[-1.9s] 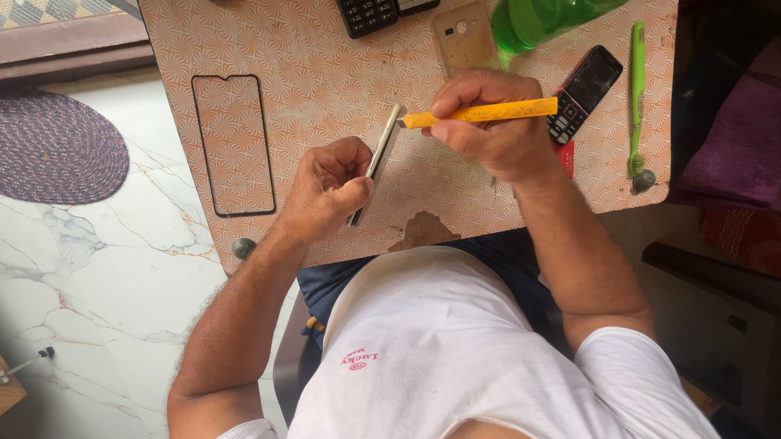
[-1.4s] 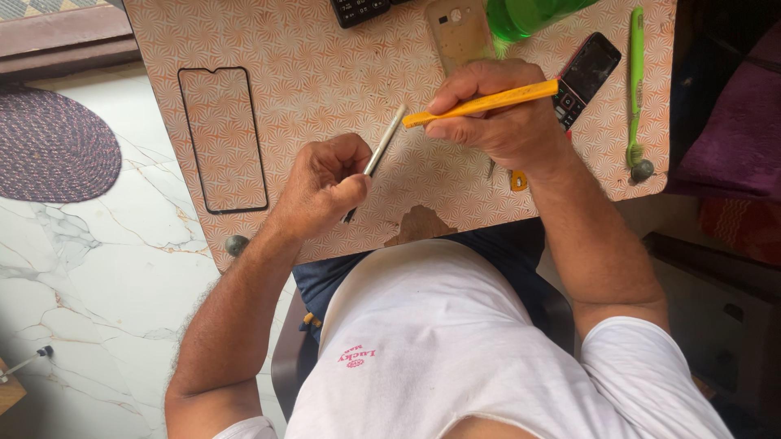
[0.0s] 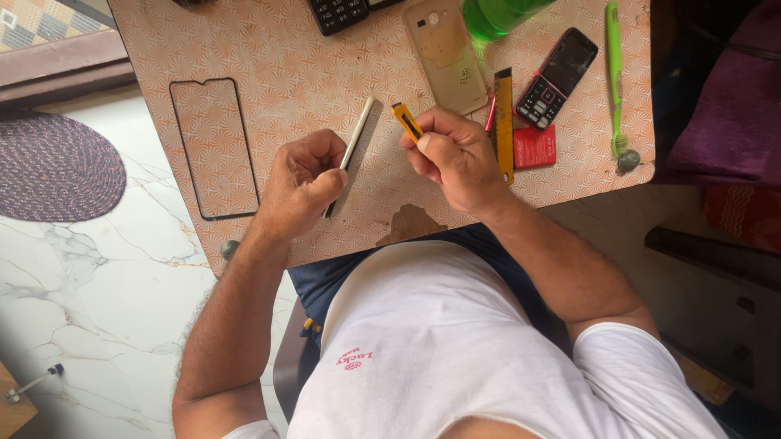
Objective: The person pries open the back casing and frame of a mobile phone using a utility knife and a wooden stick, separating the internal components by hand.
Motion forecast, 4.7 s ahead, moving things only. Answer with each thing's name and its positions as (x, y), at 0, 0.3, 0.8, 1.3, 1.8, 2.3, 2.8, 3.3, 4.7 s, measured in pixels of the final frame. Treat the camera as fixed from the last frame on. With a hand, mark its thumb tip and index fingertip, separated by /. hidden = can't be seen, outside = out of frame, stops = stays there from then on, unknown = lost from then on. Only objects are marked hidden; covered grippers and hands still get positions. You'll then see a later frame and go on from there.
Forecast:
white and gold smartphone: (355, 154) (356, 155) (355, 165) (353, 177) (352, 177) (350, 179) (351, 181) (354, 179) (376, 169)
yellow utility knife: (411, 126) (413, 135) (416, 128) (421, 130) (412, 129) (406, 127) (396, 133) (399, 132) (408, 147)
left hand: (339, 178)/(342, 174) (339, 182)/(341, 178) (337, 189)/(336, 187) (334, 193)/(332, 196) (335, 192)/(334, 195) (333, 188)/(332, 195) (335, 191)/(339, 195) (337, 195)/(338, 197) (368, 176)/(357, 201)
right hand: (423, 140)/(411, 147) (426, 146)/(413, 155) (434, 130)/(432, 124) (450, 121)/(446, 116) (436, 122)/(435, 111) (423, 123)/(431, 106) (417, 105)/(428, 107) (424, 147)/(424, 114) (432, 155)/(443, 131)

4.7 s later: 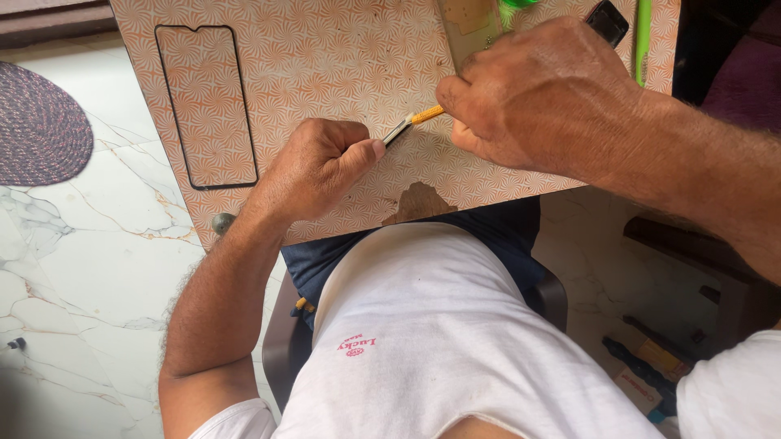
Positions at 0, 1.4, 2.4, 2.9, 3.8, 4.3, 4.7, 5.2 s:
white and gold smartphone: (390, 137) (390, 135) (392, 133) (393, 134) (385, 156) stops
yellow utility knife: (431, 113) (444, 110) (442, 109) (444, 107) (475, 115) (473, 119) stops
left hand: (382, 144)/(366, 171) (376, 152)/(366, 171) (380, 150)/(359, 174) (382, 145)/(354, 176) (378, 156)/(357, 181) (374, 156)/(348, 177) stops
right hand: (456, 123)/(471, 97) (465, 106)/(488, 90) (468, 127)/(477, 96) (468, 116)/(483, 92) (510, 108)/(507, 106) (502, 123)/(503, 112) (500, 120)/(500, 109) (496, 119)/(498, 112)

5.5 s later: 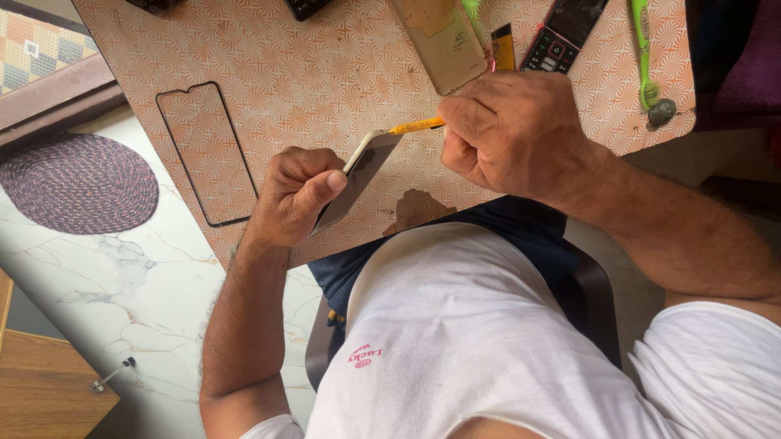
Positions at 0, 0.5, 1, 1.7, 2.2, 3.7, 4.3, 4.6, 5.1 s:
white and gold smartphone: (358, 177) (357, 172) (289, 140) (333, 134) (341, 137) (351, 154) (348, 146) (350, 105) (328, 146)
yellow utility knife: (426, 124) (420, 122) (402, 128) (442, 103) stops
left hand: (341, 177)/(322, 201) (340, 171)/(326, 199) (250, 147)/(267, 171) (331, 170)/(335, 161) (352, 172)/(335, 168) (340, 160)/(332, 124) (328, 158)/(327, 120) (363, 206)/(348, 156) (295, 180)/(262, 126)
right hand: (457, 118)/(453, 114) (450, 117)/(455, 120) (421, 150)/(424, 127) (334, 174)/(326, 45) (345, 170)/(324, 56) (349, 180)/(314, 81) (339, 168)/(323, 67) (354, 94)/(345, 32) (340, 146)/(367, 79)

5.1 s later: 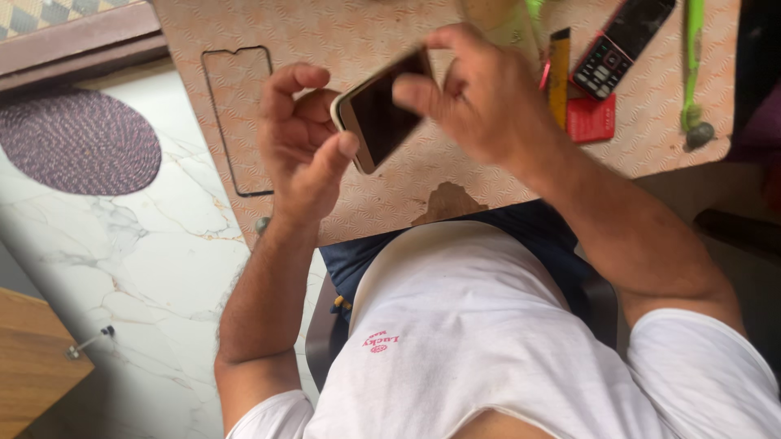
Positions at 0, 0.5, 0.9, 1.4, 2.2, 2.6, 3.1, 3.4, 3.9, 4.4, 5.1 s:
white and gold smartphone: (383, 110) (393, 126) (394, 121) (387, 134) (384, 131) (384, 127) (382, 136) (383, 140) (395, 139) (396, 139) (389, 132)
flat yellow blade strip: (558, 83) (558, 83) (558, 83) (558, 83) (563, 64) (580, 114) (429, 131) (407, 152) (420, 147) (439, 145) (490, 80)
left hand: (352, 134)/(324, 78) (350, 121)/(351, 67) (346, 124)/(332, 65) (355, 130)/(361, 88) (351, 127)/(369, 88) (366, 112)/(402, 74) (361, 113)/(409, 81) (360, 117)/(416, 82) (356, 168)/(431, 86) (358, 167)/(429, 82) (363, 176)/(422, 84)
right hand: (395, 111)/(424, 53) (398, 164)/(359, 77) (393, 165)/(369, 72) (477, 115)/(486, 76) (539, 110)/(568, 73) (581, 136)/(596, 53) (432, 130)/(444, 106) (411, 139)/(412, 124) (433, 148)/(428, 122) (445, 146)/(445, 122) (522, 73)/(506, 67)

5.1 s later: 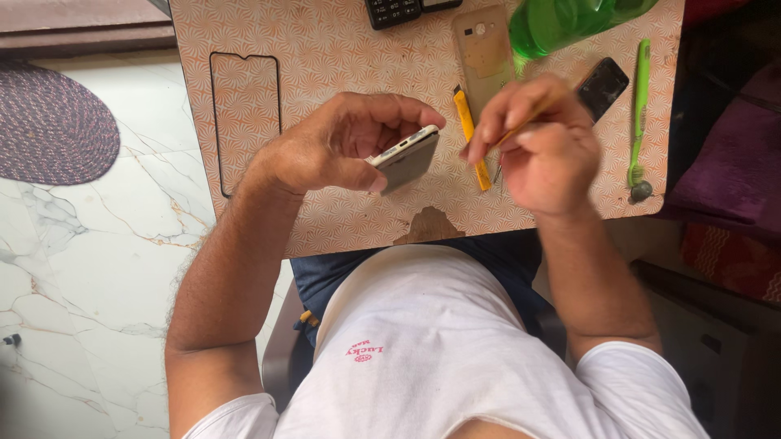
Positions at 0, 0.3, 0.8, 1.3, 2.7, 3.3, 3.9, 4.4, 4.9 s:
white and gold smartphone: (405, 159) (409, 149) (427, 161) (452, 155) (455, 133) (451, 136) (453, 137) (449, 138) (436, 117)
flat yellow blade strip: (512, 129) (486, 140) (469, 129) (456, 97) (466, 78) (465, 81) (462, 82) (465, 85) (471, 129)
left hand: (376, 194)/(440, 122) (379, 181)/(439, 100) (415, 142)/(411, 92) (403, 136)/(401, 113) (404, 109)/(404, 95) (397, 112)/(401, 92) (406, 117)/(406, 96) (398, 115)/(394, 99) (406, 148)/(421, 102)
right hand: (525, 129)/(515, 122) (493, 115)/(483, 118) (430, 189)/(416, 102) (505, 135)/(412, 157) (495, 100)/(416, 125) (487, 110)/(416, 121) (499, 112)/(418, 127) (487, 120)/(410, 131) (405, 162)/(466, 70)

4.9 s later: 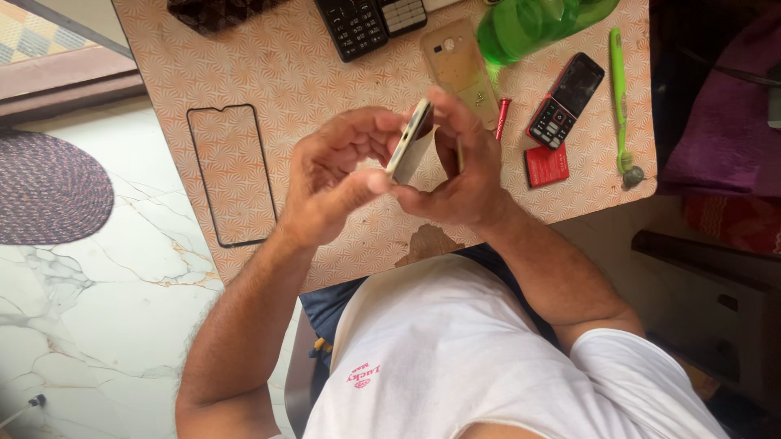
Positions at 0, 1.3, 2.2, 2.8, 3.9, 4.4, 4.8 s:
white and gold smartphone: (412, 143) (391, 166) (412, 172) (412, 172) (426, 190) (418, 187) (421, 199)
flat yellow blade strip: (449, 152) (529, 100) (516, 87) (526, 122) (493, 112) (491, 119) (487, 125)
left hand: (385, 184)/(395, 130) (394, 186)/(396, 125) (424, 215)/(417, 118) (424, 211)/(414, 120) (437, 224)/(443, 144) (436, 227)/(427, 144) (434, 237)/(435, 158)
right hand: (391, 188)/(436, 92) (511, 101)/(485, 110) (468, 94)/(461, 86) (455, 145)/(464, 132) (463, 142)/(456, 141) (452, 163)/(447, 144) (454, 165)/(449, 156)

